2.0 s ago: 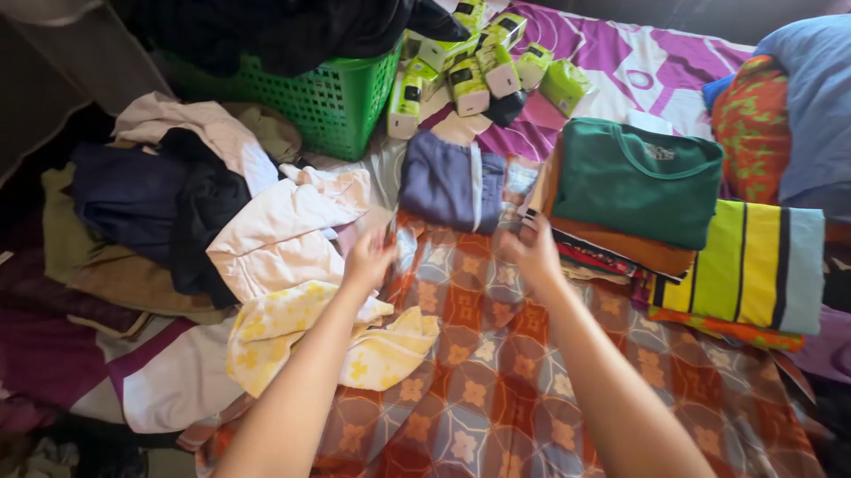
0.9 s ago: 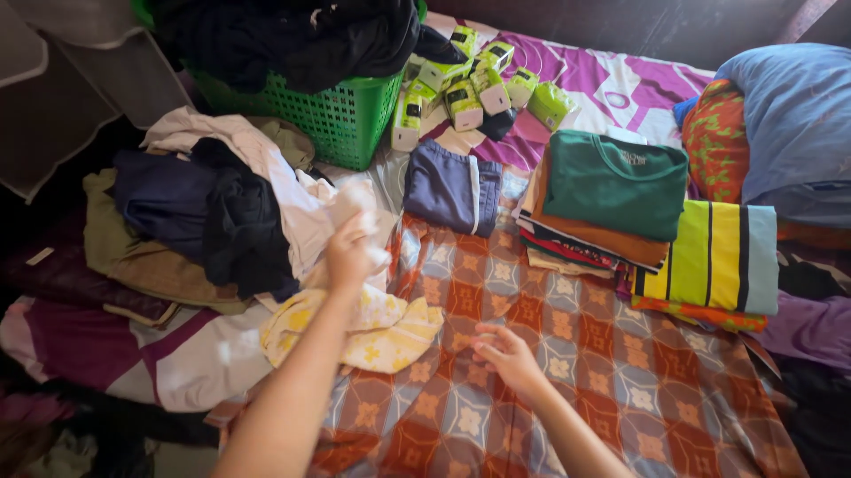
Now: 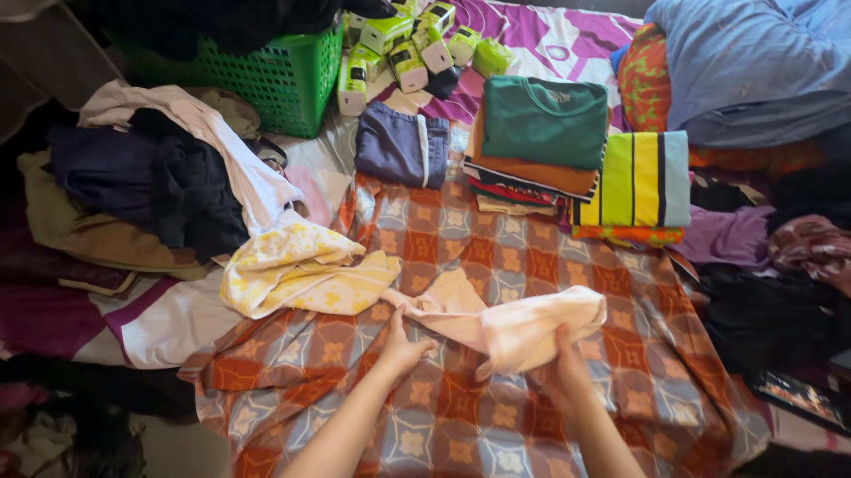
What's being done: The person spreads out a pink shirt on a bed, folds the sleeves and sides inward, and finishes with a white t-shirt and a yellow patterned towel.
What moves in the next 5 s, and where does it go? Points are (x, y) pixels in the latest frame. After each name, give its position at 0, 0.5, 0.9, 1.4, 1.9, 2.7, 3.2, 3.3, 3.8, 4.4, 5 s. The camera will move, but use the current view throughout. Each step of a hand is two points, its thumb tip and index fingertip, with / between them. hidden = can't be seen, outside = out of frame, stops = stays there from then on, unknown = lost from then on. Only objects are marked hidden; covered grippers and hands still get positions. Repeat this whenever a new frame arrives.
pale pink t-shirt: (499, 325) (488, 316) (485, 309) (523, 321) (515, 269) (466, 328) (468, 337) (467, 336) (452, 375) (464, 358) (478, 339)
left hand: (434, 345)/(404, 304) (436, 343)/(445, 320) (423, 308)/(415, 279) (427, 297)/(425, 291) (327, 248)/(326, 237) (352, 357)/(347, 333) (511, 408)/(510, 365) (501, 383)/(510, 357) (440, 339)/(440, 328) (352, 255)/(354, 245) (337, 314)/(346, 311)
right hand: (564, 327)/(539, 320) (506, 362)/(515, 335) (540, 348)/(547, 339) (664, 363)/(665, 359) (745, 338)/(748, 328) (522, 355)/(530, 344) (518, 341)/(505, 335) (530, 332)/(514, 323) (489, 368)/(494, 346) (560, 372)/(554, 350) (607, 394)/(595, 373)

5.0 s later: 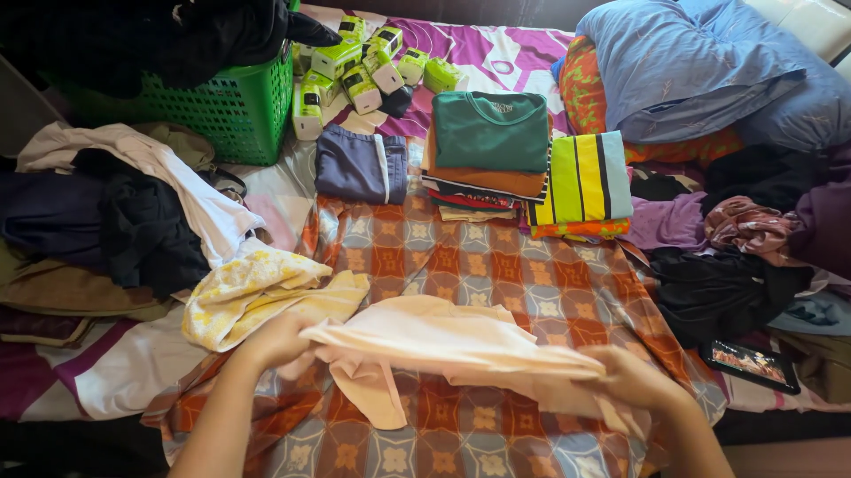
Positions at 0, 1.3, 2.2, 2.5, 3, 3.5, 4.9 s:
pale pink t-shirt: (452, 348) (429, 278) (448, 323) (448, 324) (450, 328) (445, 328) (437, 341)
left hand: (309, 341)/(319, 337) (373, 323)/(370, 318) (326, 366)/(318, 355) (318, 378)/(325, 367) (327, 378)/(334, 376) (302, 365)/(310, 366) (360, 323)/(366, 301)
right hand: (577, 385)/(565, 367) (536, 317)/(530, 317) (605, 349)/(620, 347) (595, 349)/(600, 356) (607, 357)/(630, 363) (637, 358)/(631, 357) (498, 338)/(500, 324)

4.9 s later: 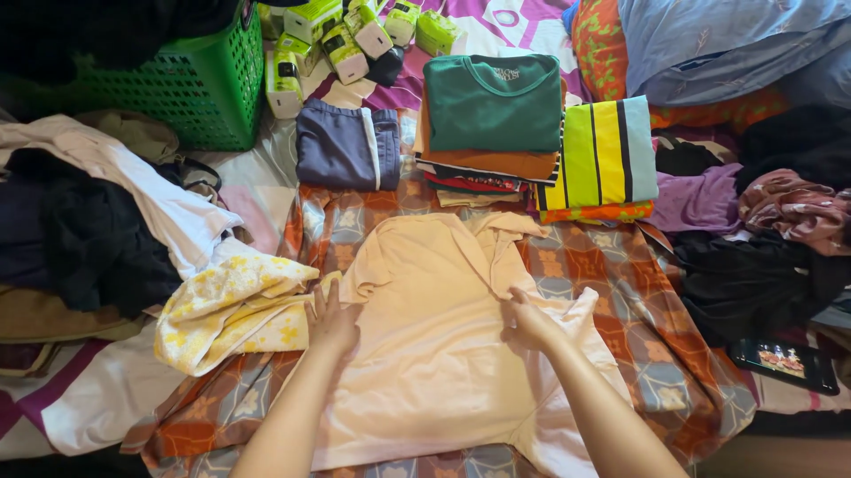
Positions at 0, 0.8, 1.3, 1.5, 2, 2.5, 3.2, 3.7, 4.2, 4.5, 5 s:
pale pink t-shirt: (439, 345) (457, 348) (453, 351) (460, 295) (459, 289) (455, 326) (449, 311) (445, 310) (451, 340) stops
left hand: (353, 329)/(360, 304) (329, 292)/(304, 254) (324, 284)/(319, 272) (314, 232)/(304, 213) (328, 335)/(302, 311) (284, 389)/(289, 384) (299, 352)/(282, 345) (293, 368)/(285, 364) (287, 418)/(275, 407) (292, 407)/(275, 398) (323, 322)/(313, 298)
right hand: (506, 338)/(508, 322) (587, 308)/(622, 297) (579, 291)/(578, 285) (596, 241)/(604, 225) (581, 355)/(623, 326) (668, 383)/(664, 377) (625, 334)/(634, 322) (618, 344)/(616, 351) (648, 431)/(654, 427) (575, 378)/(578, 349) (529, 383)/(529, 340)

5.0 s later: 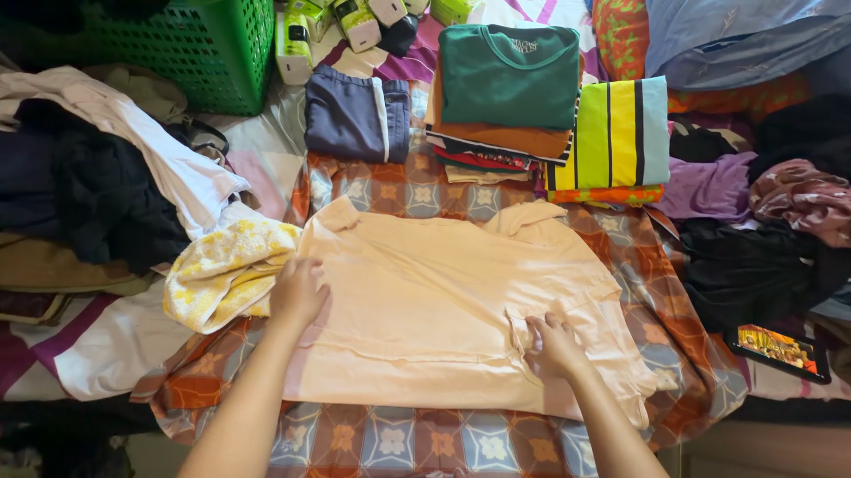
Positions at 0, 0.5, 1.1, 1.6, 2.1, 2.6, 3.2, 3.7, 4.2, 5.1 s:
pale pink t-shirt: (452, 312) (460, 309) (470, 327) (450, 327) (450, 336) (448, 339) (449, 344) (461, 328) (461, 329) (468, 328)
left hand: (327, 288)/(318, 263) (343, 241)/(324, 218) (315, 320)/(311, 316) (287, 292)/(292, 284) (319, 319)/(315, 299) (292, 299)/(293, 290) (313, 292)/(312, 276) (327, 271)/(315, 240) (308, 300)/(295, 278) (321, 323)/(297, 317)
right hand: (526, 358)/(529, 317) (525, 353)/(525, 316) (412, 300)/(401, 267) (565, 239)/(566, 241) (620, 333)/(604, 309) (605, 395)/(583, 377) (588, 307)/(621, 309) (628, 291)/(654, 290) (595, 382)/(638, 352) (597, 349)/(608, 352)

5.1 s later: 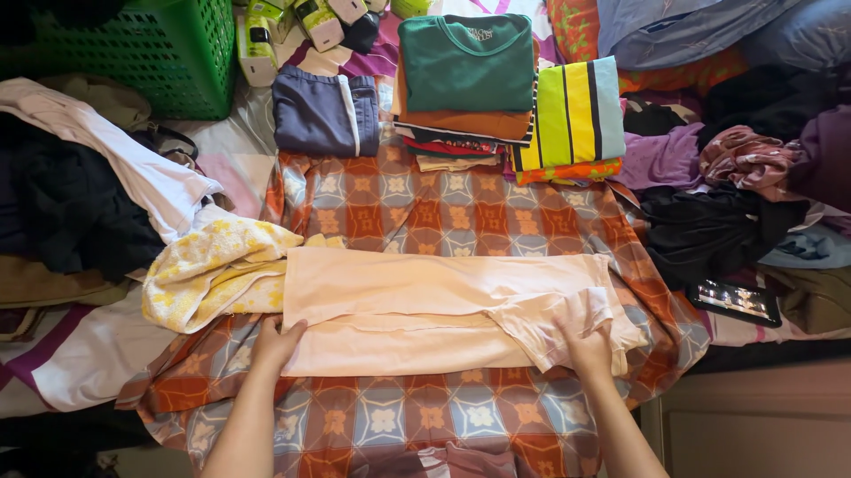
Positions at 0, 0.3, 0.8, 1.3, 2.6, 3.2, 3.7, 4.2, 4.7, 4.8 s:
pale pink t-shirt: (449, 312) (450, 314) (451, 311) (446, 314) (518, 310) (468, 320) (518, 316) (474, 303) (419, 307) (417, 306)
left hand: (306, 322)/(282, 320) (305, 324)/(284, 321) (304, 309)/(299, 316) (303, 310)/(300, 315) (441, 321)/(434, 305) (403, 307)/(391, 284) (485, 328)/(458, 309) (457, 267)/(460, 269) (430, 368)/(433, 355) (422, 388)/(425, 368)
right hand: (570, 319)/(581, 322) (583, 298)/(567, 292) (535, 325)/(536, 292) (590, 288)/(604, 289) (453, 385)/(455, 322) (425, 360)/(414, 327) (574, 379)/(594, 355) (515, 342)/(514, 318) (505, 314)/(505, 301) (495, 316)/(500, 300)

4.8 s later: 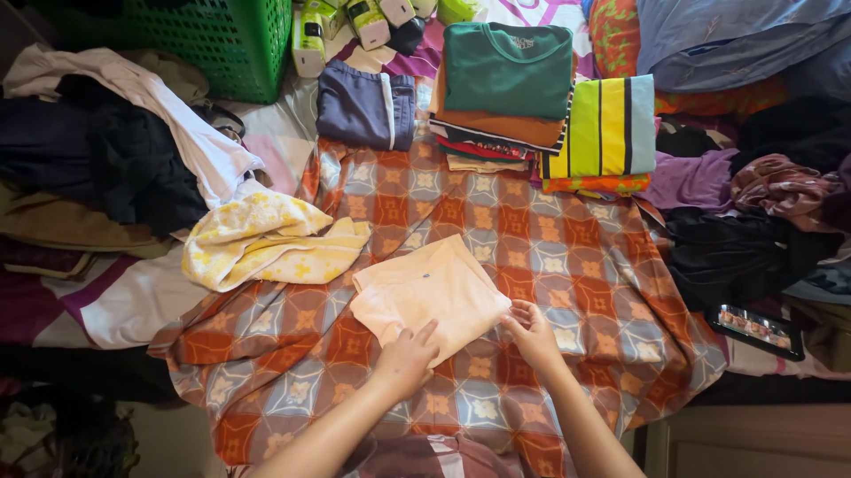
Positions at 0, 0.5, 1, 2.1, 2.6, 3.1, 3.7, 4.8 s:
pale pink t-shirt: (429, 297) (419, 311) (426, 312) (370, 211) (361, 85) stops
yellow and white patterned towel: (263, 240) (263, 240) (263, 240) (263, 240) (263, 240) (287, 242) (405, 260) (465, 281)
left hand: (426, 377)/(431, 357) (390, 321)/(357, 305) (384, 321)/(352, 302) (319, 204)/(318, 200) (312, 181)/(299, 169) (271, 242)/(264, 242) (389, 286)/(379, 265) (340, 243)/(331, 243)
right hand: (505, 316)/(512, 302) (455, 299)/(477, 276) (482, 298)/(498, 285) (418, 216)/(417, 197) (408, 197)/(421, 172) (409, 284)/(412, 263) (461, 277)/(456, 267) (583, 284)/(586, 275)

